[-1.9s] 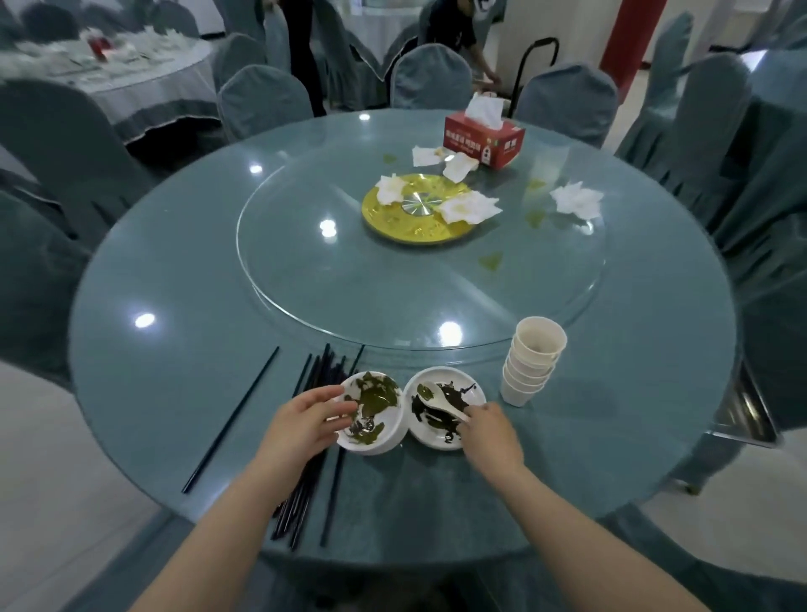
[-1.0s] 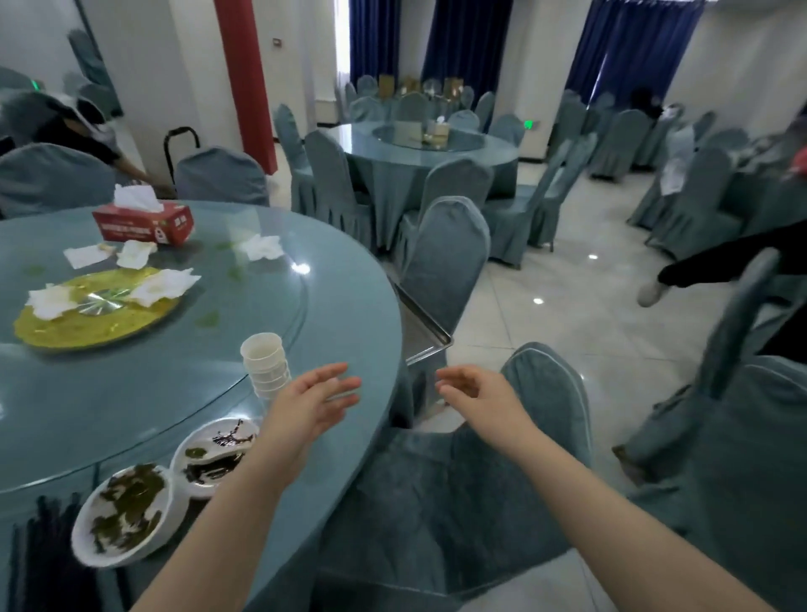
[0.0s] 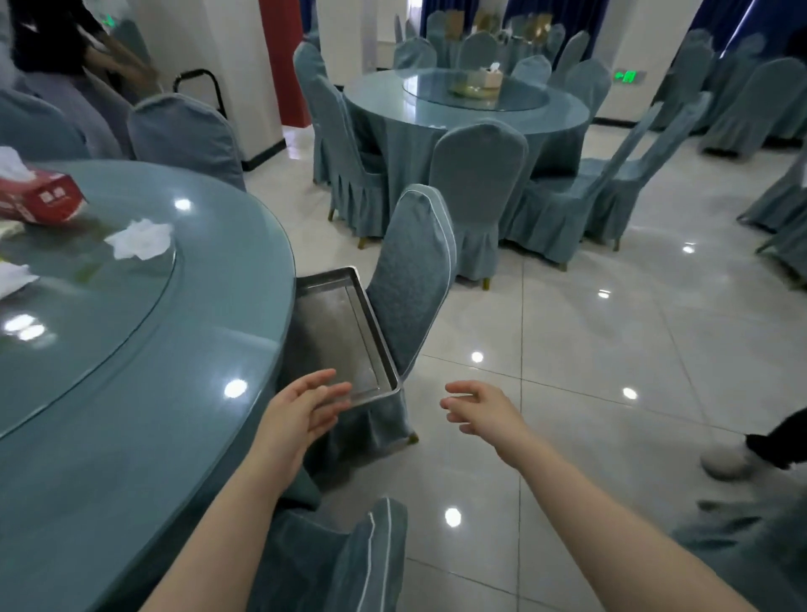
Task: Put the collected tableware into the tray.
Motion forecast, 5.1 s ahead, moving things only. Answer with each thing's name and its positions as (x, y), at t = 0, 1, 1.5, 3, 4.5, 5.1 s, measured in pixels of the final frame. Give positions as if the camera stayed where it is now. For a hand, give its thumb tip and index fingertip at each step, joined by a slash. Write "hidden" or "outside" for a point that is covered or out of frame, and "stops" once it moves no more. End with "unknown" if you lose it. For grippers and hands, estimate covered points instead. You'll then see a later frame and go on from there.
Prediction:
steel tray: (335, 341) (335, 341) (334, 324) (381, 267) (265, 303) (267, 297)
left hand: (322, 388)/(333, 373) (343, 381)/(343, 377) (340, 377)/(343, 371) (309, 400)/(258, 403) (184, 413)/(151, 423) (199, 445)/(193, 430)
right hand: (444, 399)/(444, 389) (399, 385)/(393, 388) (388, 379)/(386, 381) (494, 323)/(484, 299) (357, 321)/(354, 333) (353, 357)/(344, 388)

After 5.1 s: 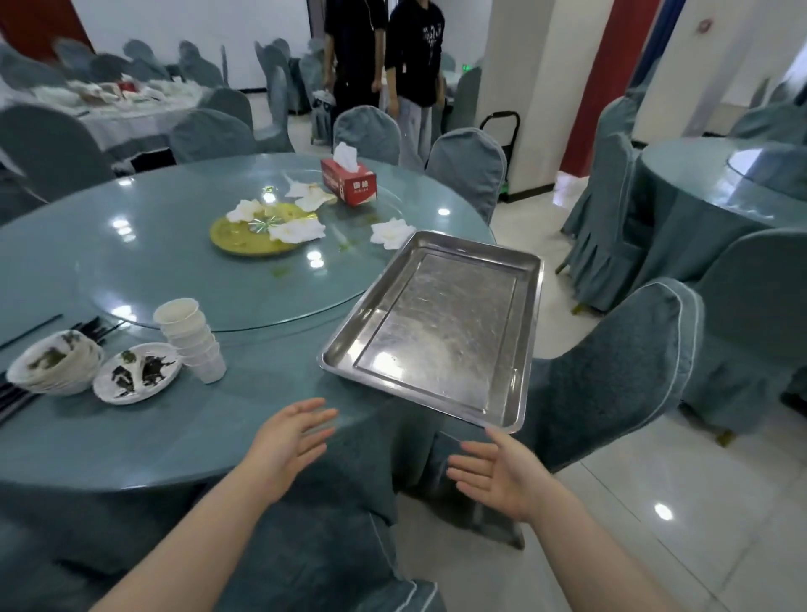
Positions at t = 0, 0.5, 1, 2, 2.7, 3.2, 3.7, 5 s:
stack of white bowls: (57, 363) (57, 363) (57, 363) (61, 363) (100, 312) (242, 285) (357, 312) (397, 351)
stack of white cups: (192, 339) (192, 339) (192, 339) (183, 335) (202, 293) (365, 297) (415, 334) (360, 308)
left hand: (321, 417)/(325, 402) (149, 454)/(157, 434) outside (7, 368)/(16, 377) (53, 315)/(65, 309) (204, 284)/(212, 282) (324, 299)/(331, 297) (200, 302)/(212, 304)
right hand: (482, 428)/(458, 450) (312, 404)/(306, 408) (33, 470)/(44, 456) (163, 361)/(221, 335) (198, 311)/(218, 299) (363, 297)/(387, 306) (421, 332)/(439, 340) (279, 311)/(282, 305)

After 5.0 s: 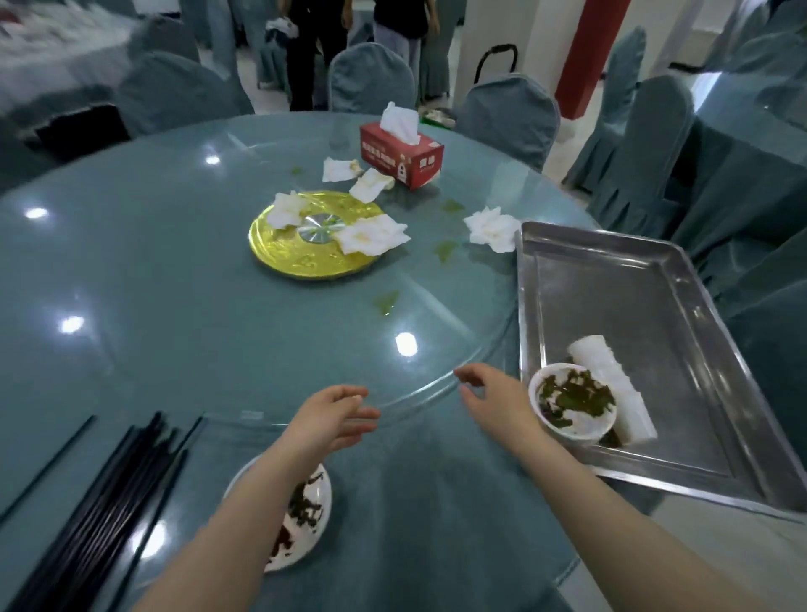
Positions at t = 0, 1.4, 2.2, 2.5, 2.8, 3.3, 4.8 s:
small white plate with scraps: (293, 511) (215, 417) (234, 406) (237, 409) (252, 412) (271, 413) (593, 292)
white ceramic spoons: hidden (208, 415) (223, 405) (232, 408) (246, 412) (268, 416) (611, 295)
bunch of black chopsticks: (107, 517) outside outside outside outside (0, 537) (478, 291)
left hand: (357, 398)/(369, 395) (84, 528)/(22, 475) (59, 517)/(30, 511) (63, 515)/(41, 510) (44, 519)/(45, 510) (53, 523)/(39, 526) (482, 280)/(487, 245)
right hand: (460, 387)/(453, 374) (251, 401)/(253, 399) (263, 393)/(269, 393) (265, 397)/(273, 397) (279, 406)/(289, 406) (298, 414)/(303, 416) (627, 306)/(625, 313)

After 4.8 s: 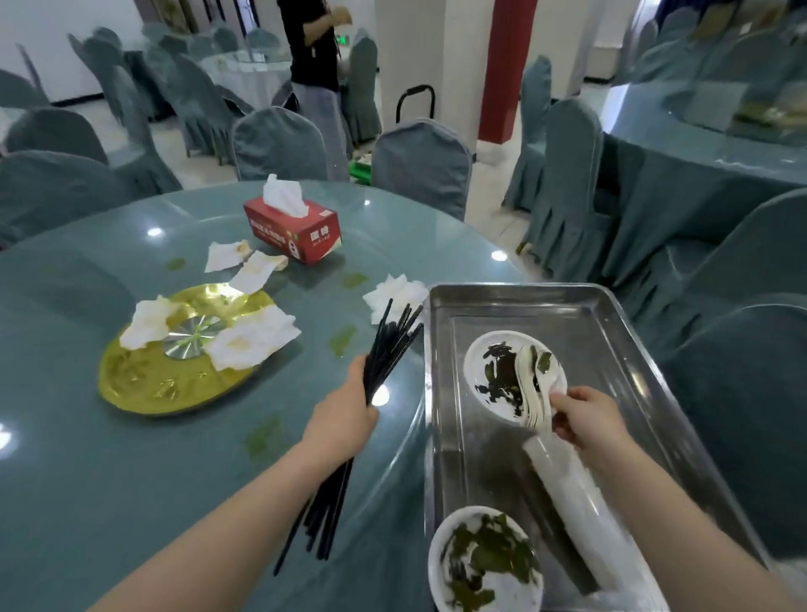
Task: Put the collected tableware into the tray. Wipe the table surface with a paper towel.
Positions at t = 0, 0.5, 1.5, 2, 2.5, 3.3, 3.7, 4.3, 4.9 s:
small white plate with scraps: (514, 376) (561, 389) stops
white ceramic spoons: (532, 385) (577, 391) (569, 394) stops
bunch of black chopsticks: (353, 427) (447, 409) (493, 391) stops
crumpled white tissue: (395, 298) (395, 298) (395, 298) (395, 298) (395, 298) (378, 375) (377, 372) (273, 369) (400, 409)
large stained white tissue: (252, 338) (252, 338) (252, 338) (252, 338) (252, 338) (233, 357) (226, 364) (233, 340) (397, 387)
left hand: (362, 404)/(366, 353) (465, 383)/(450, 343) (391, 395)/(389, 366) (319, 503)/(318, 452) (263, 502)/(274, 481) (240, 392)/(243, 352) (239, 389)/(236, 365) (186, 387)/(214, 358) (299, 441)/(334, 399)
right hand: (552, 398)/(551, 406) (594, 407)/(603, 407) (512, 379)/(506, 369) (414, 433)/(402, 416) (385, 425)/(368, 411) (386, 388)/(375, 374) (373, 386)/(357, 374) (252, 348)/(257, 327) (424, 402)/(394, 379)

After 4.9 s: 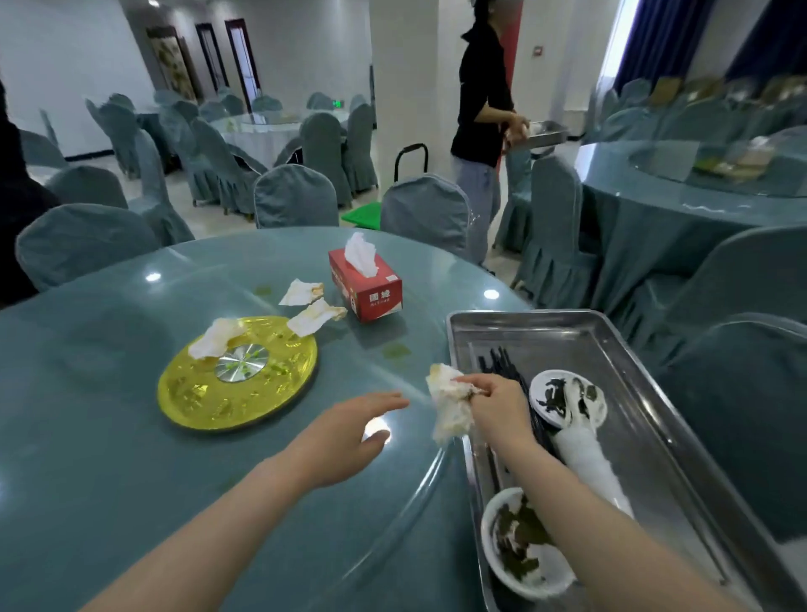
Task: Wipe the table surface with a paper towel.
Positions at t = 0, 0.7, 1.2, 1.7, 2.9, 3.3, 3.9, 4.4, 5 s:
crumpled white tissue: (451, 410) hidden hidden hidden hidden hidden (508, 456) stops
large stained white tissue: (449, 391) (504, 435) stops
small crumpled stained tissue: (216, 337) (216, 337) (216, 337) (216, 332) (225, 351) (285, 341) (466, 352) (487, 404) (487, 404)
folded stained tissue: (315, 317) (315, 317) (315, 317) (311, 316) (310, 328) (348, 365) (522, 366) (518, 360) (518, 360)
small white tissue with brown stain: (301, 293) (301, 293) (301, 293) (301, 293) (300, 314) (344, 354) (522, 365) (518, 360) (518, 360)
left hand: (386, 429)/(410, 396) (270, 437)/(280, 388) (169, 386)/(163, 340) (214, 361)/(207, 331) (195, 364)/(218, 359) (237, 365)/(270, 337) (430, 385)/(451, 350) (440, 395)/(442, 354) (251, 433)/(234, 393)
right hand: (474, 401)/(450, 383) (390, 387)/(383, 364) (309, 353)/(303, 334) (309, 327)/(314, 311) (312, 321)/(300, 312) (350, 342)/(343, 345) (524, 375)/(523, 359) (490, 380)/(487, 349) (341, 403)/(335, 388)

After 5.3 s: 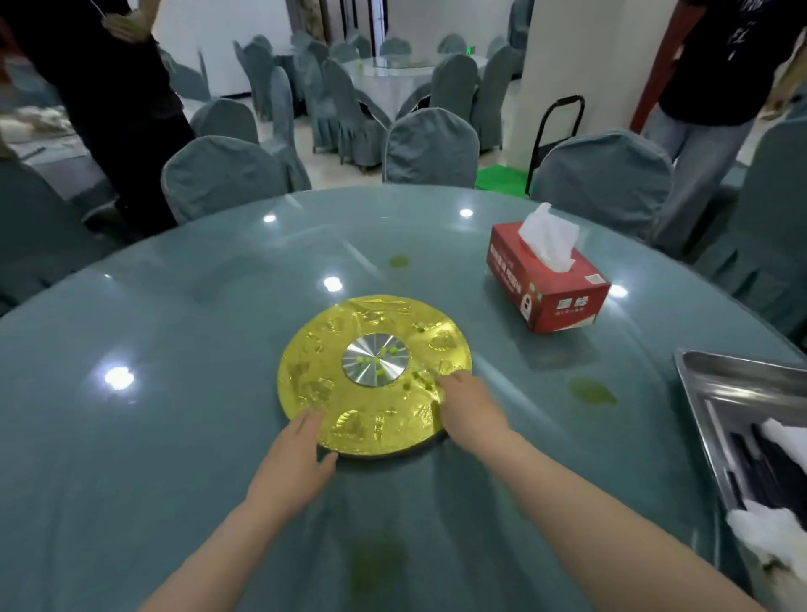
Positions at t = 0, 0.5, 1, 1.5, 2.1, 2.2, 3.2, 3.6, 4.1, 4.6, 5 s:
left hand: (335, 448)/(322, 400) (354, 379)/(354, 342) (373, 372)/(363, 338) (372, 378)/(390, 332) (371, 378)/(381, 379) (372, 380)/(383, 379) (426, 431)/(434, 422) (420, 450)/(413, 473) (472, 485)/(436, 487) (406, 431)/(418, 431) (373, 382)/(368, 406)
right hand: (451, 401)/(439, 379) (428, 342)/(421, 322) (396, 332)/(386, 315) (394, 372)/(389, 348) (430, 377)/(412, 377) (433, 383)/(417, 383) (541, 422)/(546, 408) (511, 412)/(533, 424) (497, 434)/(505, 447) (514, 374)/(524, 402) (436, 398)/(464, 410)

